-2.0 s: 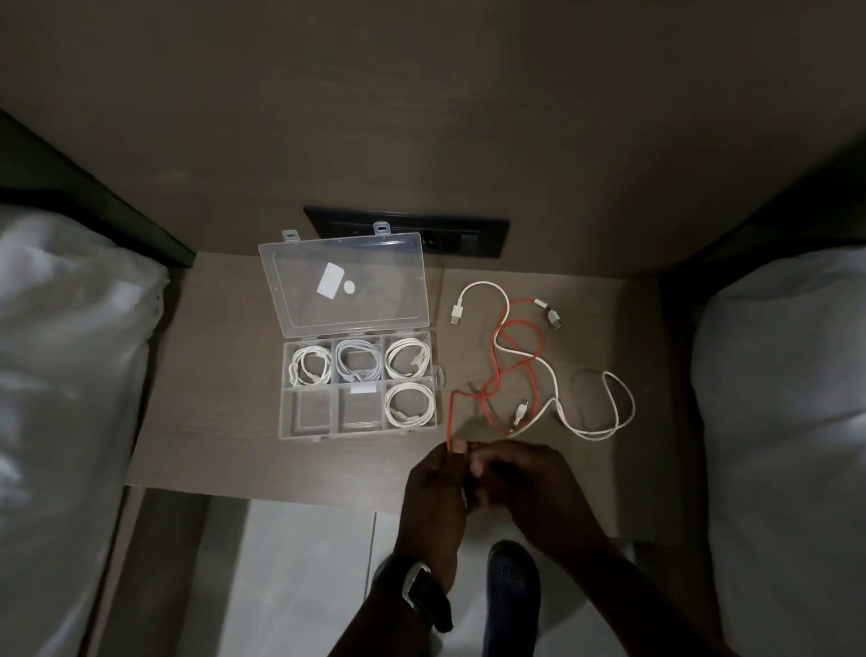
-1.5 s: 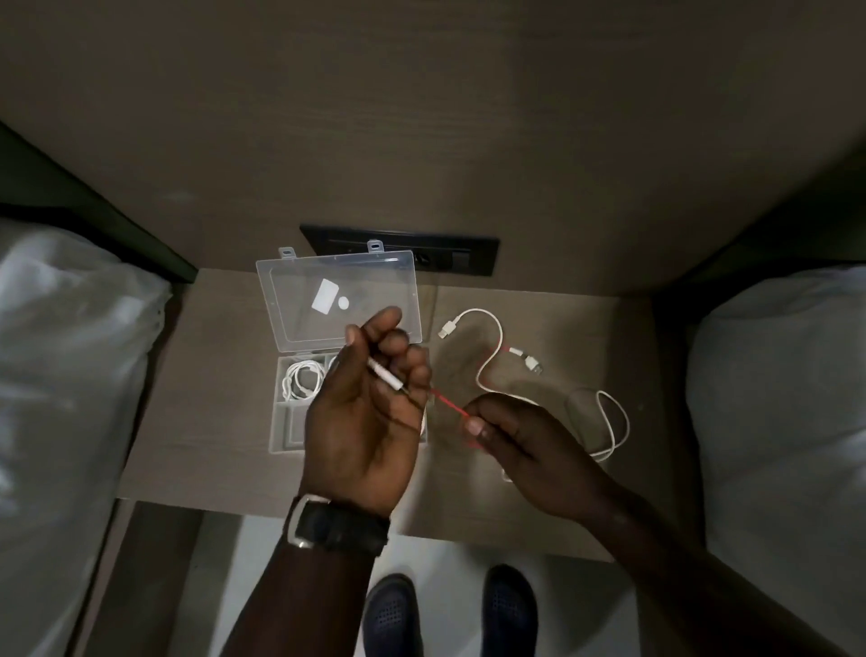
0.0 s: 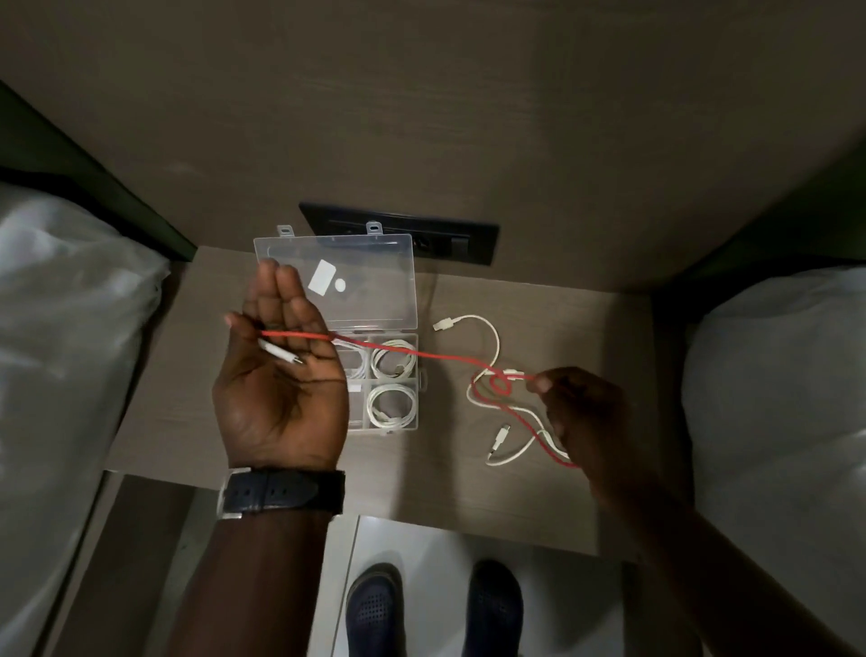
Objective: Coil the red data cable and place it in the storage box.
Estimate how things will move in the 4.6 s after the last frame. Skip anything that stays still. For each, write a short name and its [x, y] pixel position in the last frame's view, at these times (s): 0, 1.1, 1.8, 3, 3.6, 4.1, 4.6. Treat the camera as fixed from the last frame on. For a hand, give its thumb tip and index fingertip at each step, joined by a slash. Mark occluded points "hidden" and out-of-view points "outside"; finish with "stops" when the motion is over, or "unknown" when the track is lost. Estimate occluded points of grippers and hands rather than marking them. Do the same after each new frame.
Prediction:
red data cable: [419, 355] [370, 352] [354, 353] [377, 444] [324, 381] [283, 400] [269, 407]
left hand: [250, 305]/[276, 270] [321, 292]/[347, 290] [309, 306]/[325, 300] [344, 390]/[355, 452] [300, 404]/[320, 421] [270, 407]/[280, 391] [257, 401]/[268, 385]
right hand: [542, 378]/[532, 390] [430, 424]/[442, 428] [408, 428]/[410, 439] [397, 448]/[379, 436] [348, 373]/[337, 358] [309, 391]/[297, 382] [283, 395]/[283, 383]

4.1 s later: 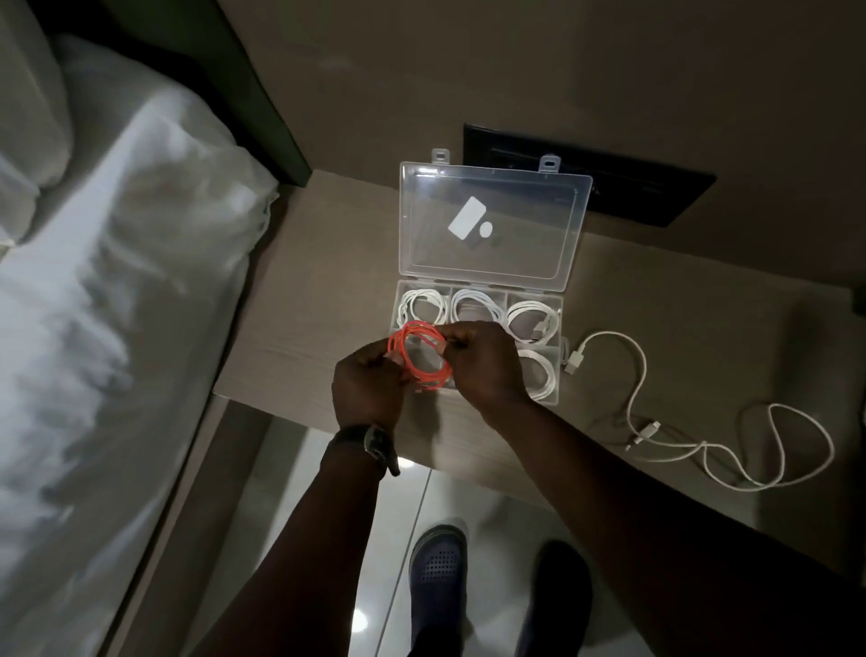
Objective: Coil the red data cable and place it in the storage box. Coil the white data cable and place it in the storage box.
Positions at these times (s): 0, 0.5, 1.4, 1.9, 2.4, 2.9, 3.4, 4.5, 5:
white data cable: [701, 444] [701, 444] [701, 444] [701, 444] [701, 444] [701, 444] [701, 444] [689, 449] [674, 380]
left hand: [403, 357]/[412, 341] [387, 349]/[399, 333] [404, 371]/[398, 330] [407, 361]/[396, 330] [392, 341]/[397, 348] [398, 373]/[395, 351] [397, 367]/[400, 346] [590, 365]/[583, 333] [632, 287]/[663, 295]
right hand: [444, 346]/[430, 334] [421, 346]/[418, 333] [416, 363]/[423, 354] [421, 367]/[425, 338] [407, 379]/[419, 353] [419, 375]/[429, 356] [416, 374]/[425, 351] [670, 354]/[667, 361] [667, 385]/[664, 396]

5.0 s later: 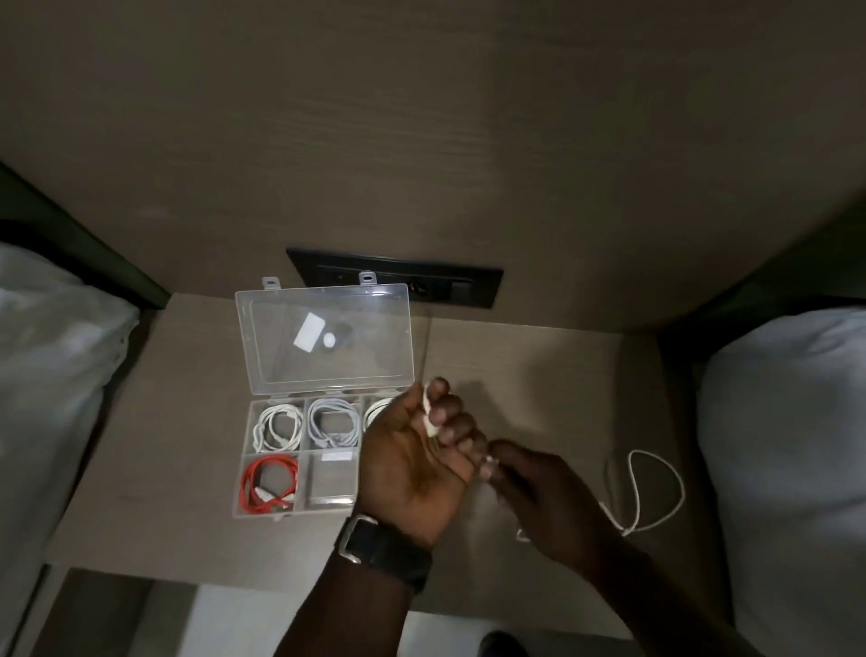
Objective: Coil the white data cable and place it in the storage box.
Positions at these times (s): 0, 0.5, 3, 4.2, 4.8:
white data cable: [487, 461] [505, 428] [367, 513] [292, 501] [320, 476]
left hand: [430, 382]/[444, 390] [489, 462]/[507, 481] [350, 527]/[376, 573] [274, 510]/[306, 502] [312, 495]/[295, 478]
right hand: [485, 466]/[486, 477] [500, 415]/[514, 416] [455, 371]/[474, 378] [330, 527]/[306, 530] [344, 488]/[335, 484]

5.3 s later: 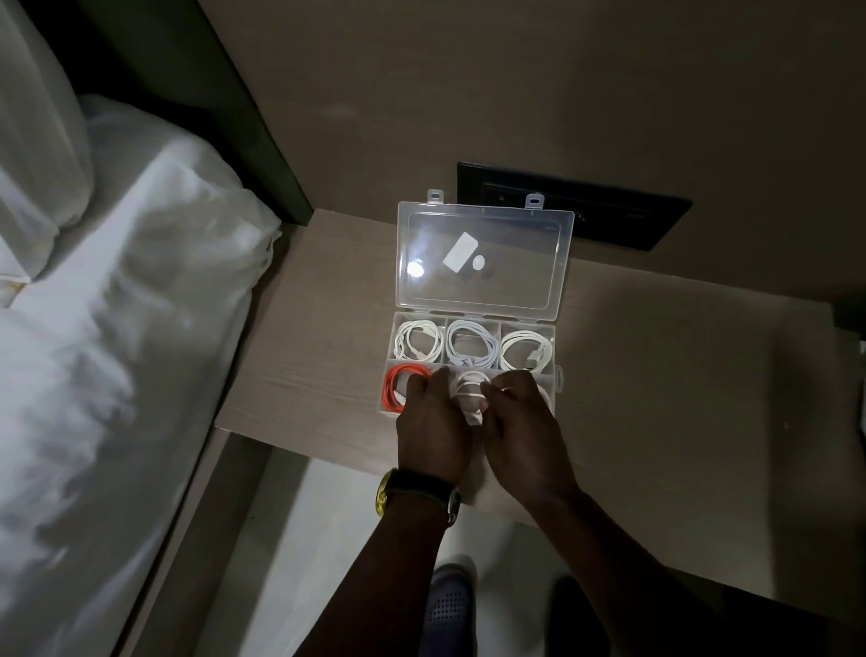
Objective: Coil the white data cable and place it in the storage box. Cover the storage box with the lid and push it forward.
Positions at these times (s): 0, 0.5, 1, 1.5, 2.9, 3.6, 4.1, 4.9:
white data cable: [470, 390] [462, 386] [455, 379] [455, 374] [464, 371] stops
clear plastic storage box: [475, 322] [475, 322] [475, 322] [475, 322] [475, 322] [466, 362] [472, 363] [503, 351]
left hand: [470, 402]/[457, 372] [444, 394]/[452, 382] [443, 388]/[445, 377] [442, 383]/[449, 380] [443, 384]/[448, 383] [385, 322]/[400, 324] [425, 412]/[409, 344] [417, 355]/[424, 333]
right hand: [488, 414]/[476, 402] [493, 412]/[472, 402] [469, 406]/[466, 398] [468, 400]/[466, 382] [501, 401]/[501, 400] [540, 370]/[535, 356] [508, 429]/[519, 384] [579, 385]/[596, 355]

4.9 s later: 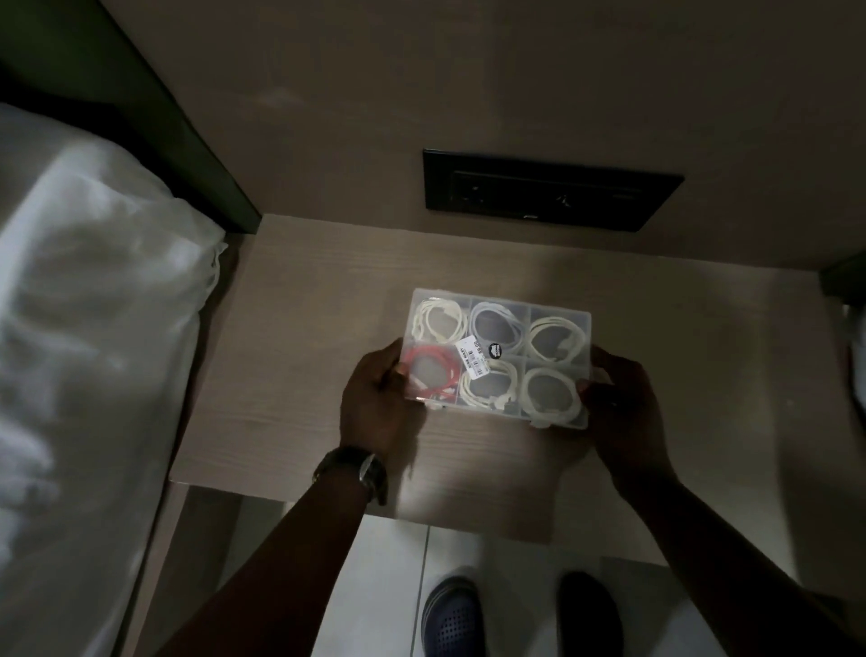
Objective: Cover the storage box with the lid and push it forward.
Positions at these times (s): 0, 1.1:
clear plastic storage box: [495, 358] [512, 282]
left hand: [400, 371]/[405, 345] [424, 288]/[416, 269]
right hand: [580, 385]/[594, 350] [599, 288]/[601, 272]

